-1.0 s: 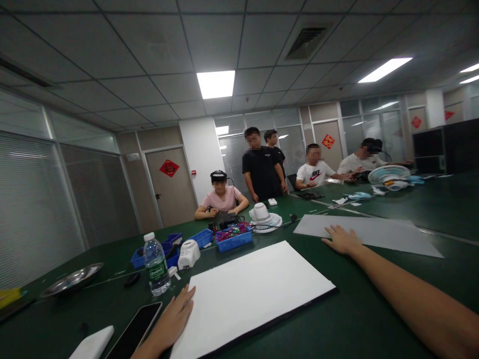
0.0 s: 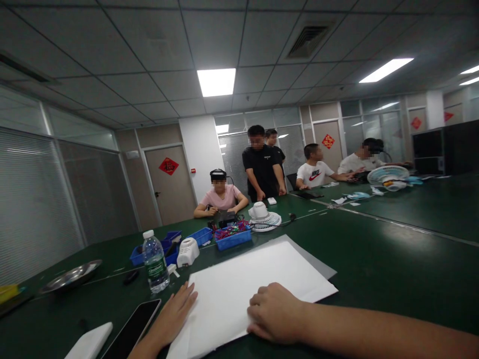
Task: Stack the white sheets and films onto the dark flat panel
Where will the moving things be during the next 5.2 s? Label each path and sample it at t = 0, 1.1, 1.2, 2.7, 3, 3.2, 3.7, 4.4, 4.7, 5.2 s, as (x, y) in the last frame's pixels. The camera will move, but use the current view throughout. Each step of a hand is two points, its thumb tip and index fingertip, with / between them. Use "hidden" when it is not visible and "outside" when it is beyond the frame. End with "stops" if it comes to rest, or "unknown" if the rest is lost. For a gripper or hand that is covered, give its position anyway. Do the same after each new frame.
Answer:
dark flat panel: hidden (248, 300) (244, 303) (329, 252) (318, 244) (303, 271) (251, 312) (235, 305) stops
white sheet: (247, 295) (245, 280) (244, 274) hidden hidden hidden (357, 236) stops
translucent film: (253, 289) (244, 280) (244, 273) hidden hidden (293, 239) (293, 239) (344, 237) (359, 237) (294, 277)
left hand: (195, 297)/(194, 286) (183, 297)/(192, 283) (187, 302)/(194, 282) (195, 299)/(191, 280) (195, 299)/(192, 282) (195, 293)/(193, 280) (196, 293)/(199, 282) (200, 301)/(199, 288) (201, 300)/(200, 286) (201, 292)/(201, 282)
right hand: (250, 333)/(258, 320) (259, 322)/(247, 314) (263, 305)/(251, 298) (337, 232)/(334, 223) (332, 228)/(331, 220) (327, 258)/(317, 246) outside/(251, 348) unknown

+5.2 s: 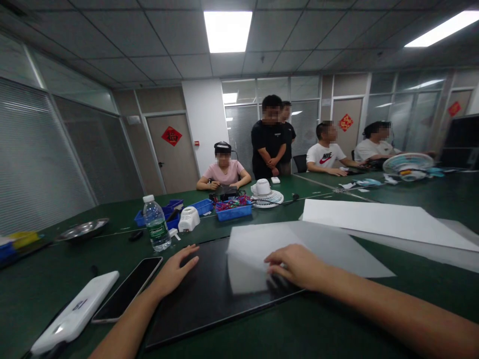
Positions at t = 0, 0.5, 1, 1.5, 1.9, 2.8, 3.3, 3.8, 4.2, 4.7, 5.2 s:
white sheet: (378, 220) (378, 220) (383, 222) (356, 229) (256, 263) (251, 270) (250, 272) (251, 271) (248, 272) stops
translucent film: (296, 254) (246, 267) (240, 279) (240, 279) (240, 279) hidden hidden hidden hidden hidden hidden
translucent film: (419, 250) (419, 250) (419, 250) (419, 250) (419, 250) (419, 250) (419, 250) (419, 250) (419, 250) (406, 232) (405, 234)
left hand: (198, 258)/(199, 247) (200, 263)/(197, 244) (198, 260)/(195, 259) (184, 265)/(178, 262) (195, 259)/(190, 255) (198, 257)/(192, 256) (199, 262)/(193, 264) (194, 262)/(185, 266) (194, 258)/(188, 252) (200, 262)/(194, 247) (199, 264)/(194, 250)
right hand: (273, 266)/(269, 261) (276, 283)/(268, 280) (324, 227)/(324, 221) (300, 229)/(301, 230) (278, 262)/(282, 261) (276, 298)/(264, 266) (274, 295)/(267, 265) (274, 296)/(268, 267) (273, 287)/(266, 261) (311, 225)/(314, 222) (325, 223)/(328, 220)

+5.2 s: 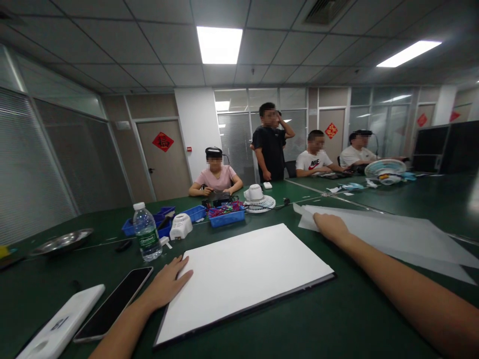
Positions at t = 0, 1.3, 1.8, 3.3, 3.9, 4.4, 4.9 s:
translucent film: (378, 231) (252, 274) (238, 279) (238, 279) hidden hidden hidden
translucent film: (400, 254) (400, 254) (387, 231) (295, 253) (251, 274) (243, 278) (383, 222)
right hand: (313, 226)/(316, 222) (270, 265)/(270, 260) (309, 229)/(313, 221) (310, 224)/(315, 218) (286, 246)/(299, 239) (280, 254)/(292, 236) (277, 292)/(261, 250)

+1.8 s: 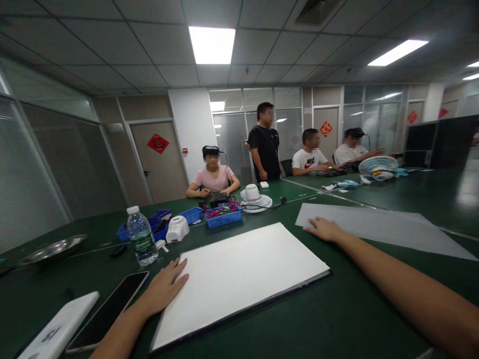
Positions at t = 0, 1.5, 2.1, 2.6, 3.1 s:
translucent film: (378, 226) (291, 251) (247, 274) (238, 279) (373, 217)
right hand: (304, 227)/(307, 219) (305, 222)/(310, 216) (281, 244)/(294, 237) (275, 253)/(287, 235) (271, 291)/(256, 250)

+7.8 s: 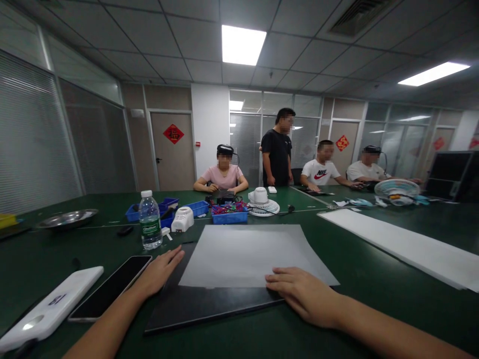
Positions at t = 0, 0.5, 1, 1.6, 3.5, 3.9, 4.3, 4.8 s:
white sheet: hidden hidden hidden (386, 235) (423, 252) (397, 234) (352, 228) (304, 236)
translucent film: (397, 239) (397, 239) (396, 240) (300, 233) (239, 274) stops
translucent film: (254, 258) (237, 275) (236, 276) (236, 276) hidden hidden hidden hidden
left hand: (182, 253)/(182, 247) (185, 263)/(184, 251) stops
right hand: (286, 300)/(265, 291) (286, 307)/(265, 291) (370, 239)/(377, 241) (306, 251)/(303, 246) (391, 245)/(392, 247) (389, 237)/(388, 241) (354, 235)/(354, 237) (333, 248)/(335, 253)

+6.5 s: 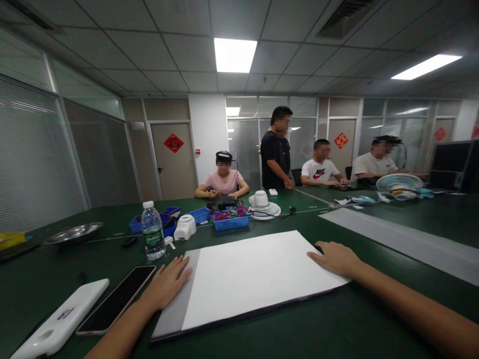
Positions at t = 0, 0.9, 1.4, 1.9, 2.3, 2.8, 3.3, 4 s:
white sheet: (258, 274) (246, 274) (246, 274) (246, 274) (246, 274) hidden hidden hidden
translucent film: (400, 239) (400, 239) (391, 239) (275, 253) (260, 258) (249, 269) (245, 270) (240, 252)
left hand: (190, 269)/(188, 257) (196, 264)/(195, 254) (190, 270)/(189, 257) (197, 273)/(197, 257) (198, 273)/(197, 257) (199, 281)/(198, 258) (196, 280)/(196, 259) (190, 275)/(195, 256)
right hand: (309, 252)/(316, 247) (351, 234)/(356, 226) (343, 237)/(347, 242) (300, 266)/(295, 267) (288, 285)/(280, 283) (286, 305)/(274, 292) (286, 305)/(271, 289) (293, 275)/(279, 268)

